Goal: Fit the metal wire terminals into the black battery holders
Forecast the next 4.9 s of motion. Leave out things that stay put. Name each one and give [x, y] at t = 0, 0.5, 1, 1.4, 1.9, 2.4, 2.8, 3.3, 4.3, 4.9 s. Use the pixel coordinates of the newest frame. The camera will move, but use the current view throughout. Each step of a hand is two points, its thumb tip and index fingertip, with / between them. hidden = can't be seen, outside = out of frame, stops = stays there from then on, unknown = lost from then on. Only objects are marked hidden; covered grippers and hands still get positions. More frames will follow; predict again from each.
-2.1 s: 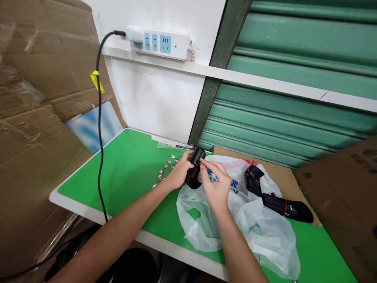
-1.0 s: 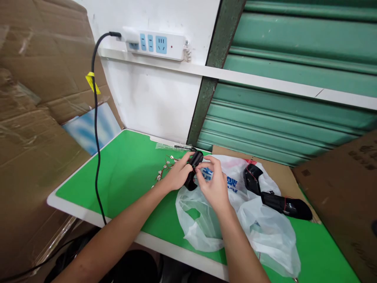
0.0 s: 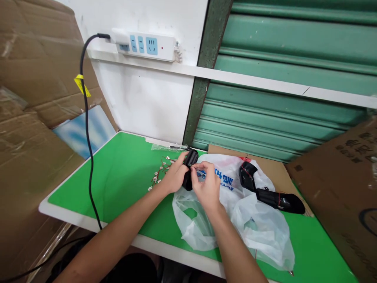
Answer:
black battery holder: [189, 168] [189, 168] [190, 168] [192, 171] [194, 172] [195, 172] [194, 170] [194, 171] [170, 148] [179, 157]
red wire with metal terminals: hidden hidden hidden hidden hidden hidden hidden hidden [170, 184] [200, 164]
left hand: [187, 168]/[193, 156] [187, 168]/[193, 155] [187, 168]/[193, 156] [188, 169]/[198, 158] [191, 170]/[199, 161] [193, 170]/[199, 162] [191, 169]/[198, 162] [191, 170]/[198, 162] [172, 146]/[172, 142] [179, 153]/[182, 150]
right hand: [195, 168]/[196, 166] [194, 169]/[194, 168] [193, 169]/[194, 168] [201, 168]/[205, 150] [197, 172]/[199, 150] [196, 173]/[199, 151] [194, 172]/[197, 152] [193, 172]/[197, 152] [179, 182]/[176, 184] [200, 163]/[196, 159]

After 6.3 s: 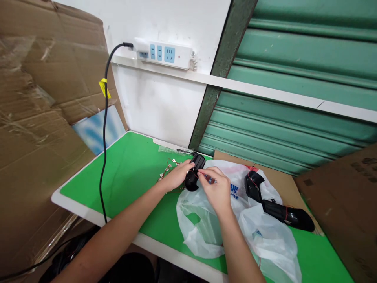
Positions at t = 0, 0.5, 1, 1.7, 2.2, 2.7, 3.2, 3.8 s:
left hand: [194, 163]/[198, 166] [194, 172]/[196, 168] [193, 171]/[197, 167] [193, 168]/[196, 169] [194, 167]/[198, 169] [196, 172]/[198, 166] stops
right hand: [200, 172]/[196, 172] [200, 173]/[195, 172] [202, 170]/[200, 171] [200, 171]/[198, 173] [200, 171]/[197, 173] [199, 174]/[194, 172] [198, 178]/[203, 158] [198, 176]/[204, 159]

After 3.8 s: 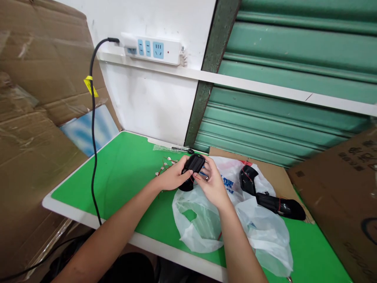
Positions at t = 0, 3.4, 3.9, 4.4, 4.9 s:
black battery holder: [247, 179] [198, 166] [190, 165] [191, 170] [189, 170]
right hand: [193, 173]/[199, 156] [193, 175]/[206, 149] [205, 163]/[207, 161] [201, 166]/[198, 163] [194, 170]/[198, 153]

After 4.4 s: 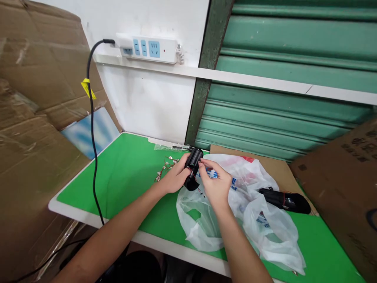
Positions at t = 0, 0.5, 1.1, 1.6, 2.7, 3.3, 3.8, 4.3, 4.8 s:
black battery holder: [193, 168] [191, 168] [191, 169] [190, 169] [195, 170] [195, 171] [194, 169] [195, 169] [168, 147]
left hand: [190, 170]/[198, 157] [188, 169]/[194, 149] [188, 170]/[195, 150] [188, 169]/[194, 150] [191, 169]/[198, 153] [195, 169]/[198, 157] [192, 168]/[199, 159] [193, 170]/[201, 160] [166, 143]/[175, 142]
right hand: [202, 163]/[200, 161] [196, 168]/[199, 151] [196, 169]/[197, 158] [196, 169]/[195, 161] [198, 169]/[202, 148] [196, 172]/[200, 152] [195, 172]/[199, 153] [194, 170]/[200, 154] [203, 166]/[203, 156]

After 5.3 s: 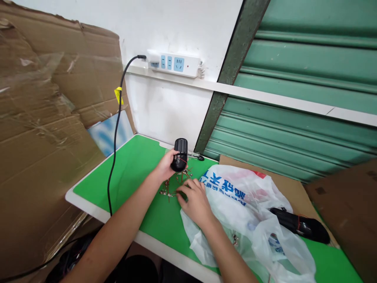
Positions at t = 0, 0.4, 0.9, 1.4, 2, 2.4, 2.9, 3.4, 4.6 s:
black battery holder: [180, 155] [182, 156] [188, 162] [198, 176] [198, 180] [198, 181] [197, 181] [197, 179] [200, 180]
red wire with metal terminals: hidden hidden [202, 181] [223, 172] [212, 173] [210, 173] [208, 174] [208, 182] hidden
left hand: [180, 152]/[184, 152] [184, 156]/[184, 152] [188, 160]/[191, 156] [199, 171]/[200, 170] [202, 172]/[205, 175] [202, 172]/[205, 176] [202, 174]/[203, 177] [202, 180]/[206, 173] [205, 181]/[205, 177]
right hand: [179, 193]/[176, 193] [181, 192]/[177, 194] [204, 176]/[206, 167] [226, 170]/[227, 168] [212, 173]/[211, 171] [210, 174]/[209, 171] [208, 175]/[206, 172] [211, 179]/[209, 170] [202, 182]/[207, 169]

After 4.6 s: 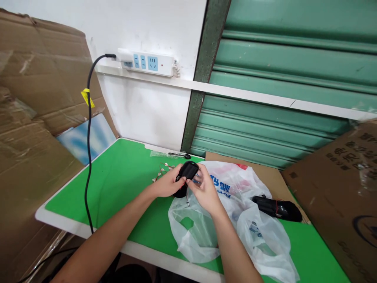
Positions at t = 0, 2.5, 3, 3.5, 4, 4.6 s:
black battery holder: [277, 208] [277, 208] [279, 210] [249, 172] [171, 184] [175, 161]
left hand: [189, 178]/[190, 174] [201, 185]/[208, 182] [166, 158]/[172, 156] [174, 159]/[181, 169] [178, 161]/[184, 179] [152, 147]/[174, 152]
right hand: [186, 180]/[190, 166] [324, 208]/[331, 208] [283, 205]/[286, 209] [261, 169]/[262, 168] [180, 167]/[177, 159] [184, 167]/[186, 165]

